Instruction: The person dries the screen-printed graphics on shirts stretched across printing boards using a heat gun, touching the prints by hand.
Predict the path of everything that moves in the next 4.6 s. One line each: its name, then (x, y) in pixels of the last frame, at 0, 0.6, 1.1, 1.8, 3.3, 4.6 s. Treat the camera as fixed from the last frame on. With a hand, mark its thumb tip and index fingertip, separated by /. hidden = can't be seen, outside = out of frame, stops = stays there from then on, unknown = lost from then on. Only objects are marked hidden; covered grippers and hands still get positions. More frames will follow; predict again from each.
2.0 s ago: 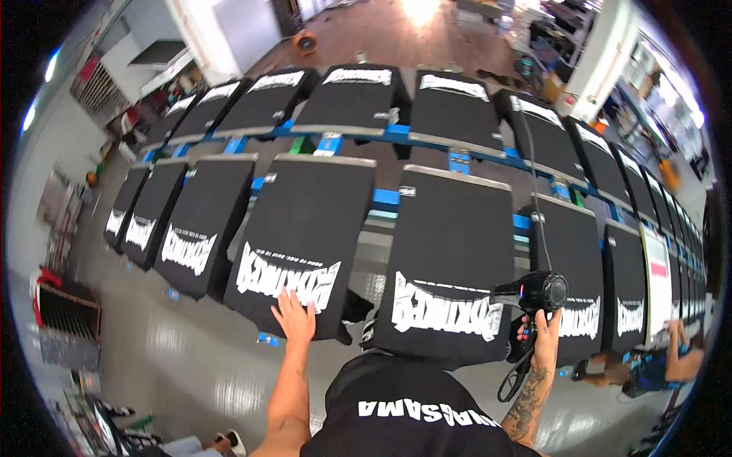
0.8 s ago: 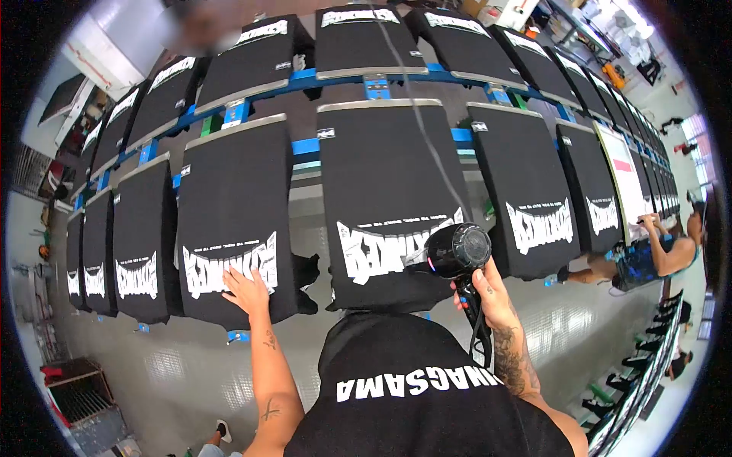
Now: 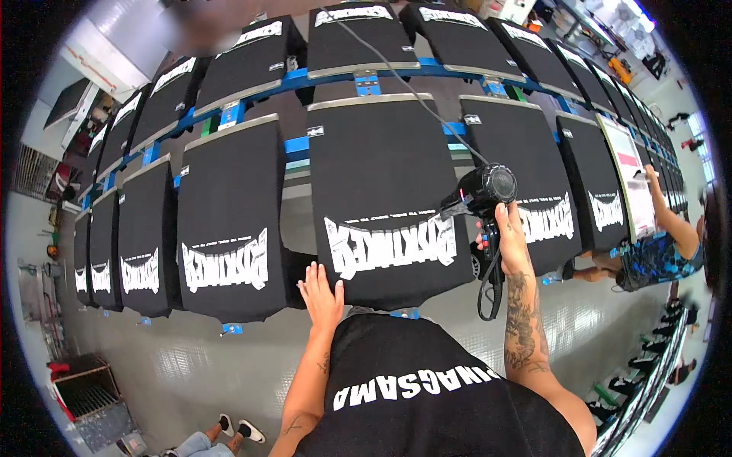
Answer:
black hair dryer: (485, 190) (323, 202) (424, 238) (508, 196) (504, 213) (330, 195)
left hand: (339, 283)/(320, 266) (319, 265)/(305, 247) (339, 266)/(312, 248) (338, 266)/(313, 248) (337, 265)/(312, 250) (329, 260)/(311, 243)
right hand: (500, 202)/(493, 195) (335, 213)/(338, 200) (441, 253)/(436, 237) (523, 209)/(513, 205) (520, 225)/(510, 216) (342, 203)/(348, 191)

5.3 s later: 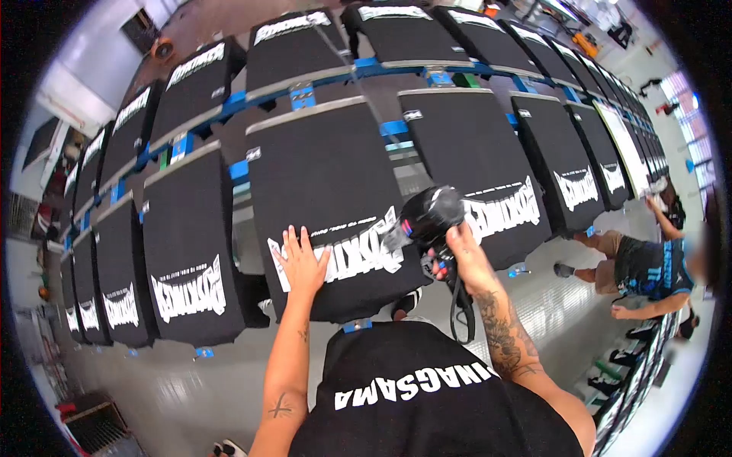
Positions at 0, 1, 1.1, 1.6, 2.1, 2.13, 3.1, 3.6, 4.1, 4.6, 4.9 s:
black hair dryer: (431, 216) (560, 233) (552, 234) (560, 227) (498, 217) (493, 213) (339, 197) (290, 225) (425, 190) (352, 197) (286, 215)
left hand: (329, 250)/(303, 228) (376, 245)/(351, 223) (376, 245)/(350, 223) (389, 249)/(365, 226) (388, 250)/(361, 225) (387, 249)/(361, 225) (328, 301)/(307, 288) (306, 297)/(282, 284) (306, 299)/(282, 285) stops
right hand: (449, 226)/(442, 216) (569, 247)/(562, 236) (564, 248)/(552, 234) (563, 245)/(562, 232) (506, 233)/(504, 217) (503, 231)/(500, 216) (361, 202)/(354, 202) (311, 224)/(307, 225) (450, 191)/(438, 192) (376, 194)/(370, 201) (306, 212)/(304, 219)

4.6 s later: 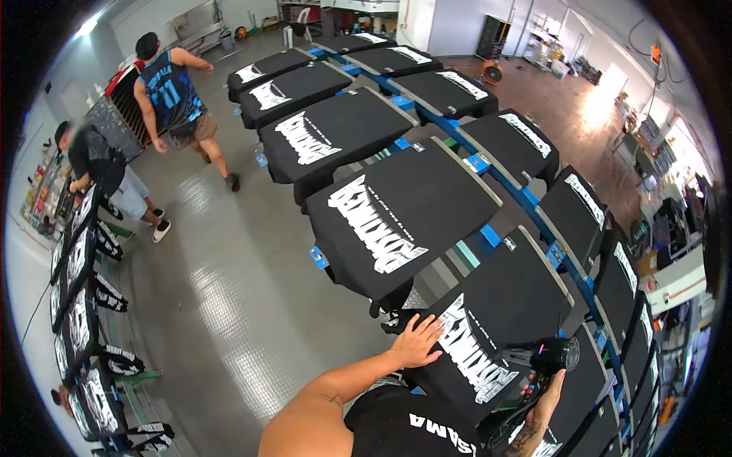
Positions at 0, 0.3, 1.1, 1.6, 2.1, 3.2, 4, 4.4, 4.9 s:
black hair dryer: (552, 355) (534, 323) (559, 388) (544, 417) (510, 449) (498, 345) (497, 331) (509, 345) (516, 340)
left hand: (441, 352)/(443, 328) (438, 351)/(441, 330) (438, 351)/(441, 330) (433, 355)/(435, 335) (354, 391)/(361, 375) (416, 253)/(414, 224) (420, 255)/(417, 228) (438, 255)/(437, 230) (447, 254)/(449, 227)
right hand: (566, 370)/(550, 366) (549, 339)/(532, 335) (568, 403)/(555, 397) (550, 434)/(536, 426) outside/(505, 456) (468, 362)/(493, 357) (470, 349)/(479, 342) (479, 356)/(488, 353) (484, 350)/(511, 349)

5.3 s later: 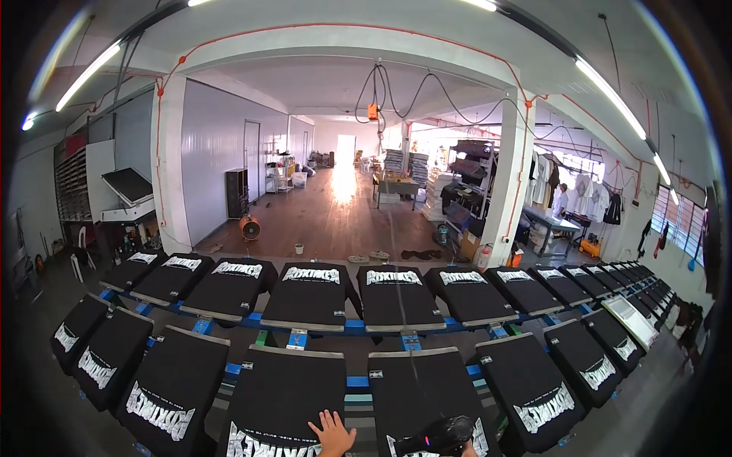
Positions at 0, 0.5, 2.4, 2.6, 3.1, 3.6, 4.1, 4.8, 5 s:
black hair dryer: (448, 434) (473, 445) hidden outside (528, 436) (469, 445) (451, 421) (467, 445) (495, 444)
right hand: outside outside/(472, 454) unknown

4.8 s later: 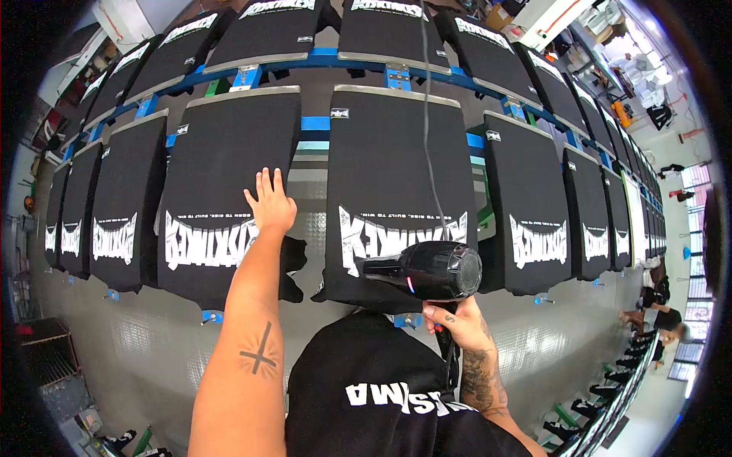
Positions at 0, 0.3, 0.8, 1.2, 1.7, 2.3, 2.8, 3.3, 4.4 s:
black hair dryer: (437, 271) (476, 283) (525, 301) (520, 284) (419, 241) (467, 204) (513, 262) (567, 294) (612, 261)
right hand: (427, 311)/(429, 292) (460, 316)/(463, 302) (504, 323)/(511, 313) (500, 310)/(508, 299) (414, 281)/(416, 267) (452, 240)/(462, 224) (497, 292)/(508, 275) (553, 317)/(561, 300) (601, 276)/(609, 266)

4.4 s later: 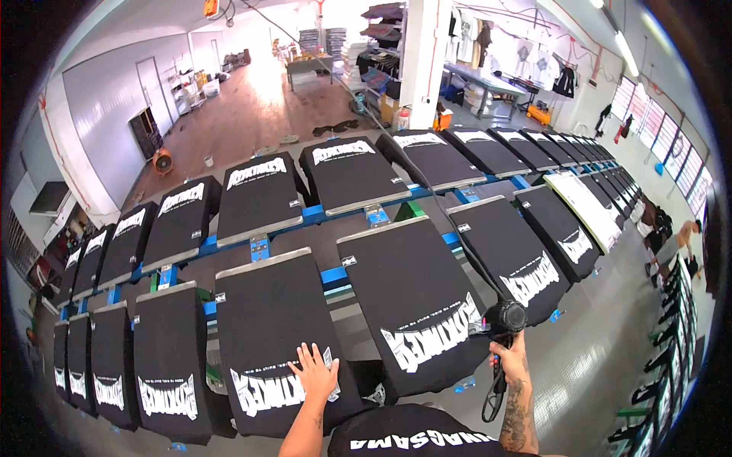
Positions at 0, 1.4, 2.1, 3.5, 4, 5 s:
black hair dryer: (503, 319) (551, 292) (430, 306) (515, 277) (435, 304) (507, 273)
left hand: (336, 361)/(311, 346) (375, 383)/(349, 379) (261, 373)/(238, 373) (415, 376)/(395, 366) (399, 375)/(381, 360) (412, 373)/(394, 361)
right hand: (490, 345)/(505, 324) (557, 300)/(549, 298) (440, 318)/(435, 311) (524, 286)/(516, 285) (452, 311)/(442, 310) (516, 278)/(510, 282)

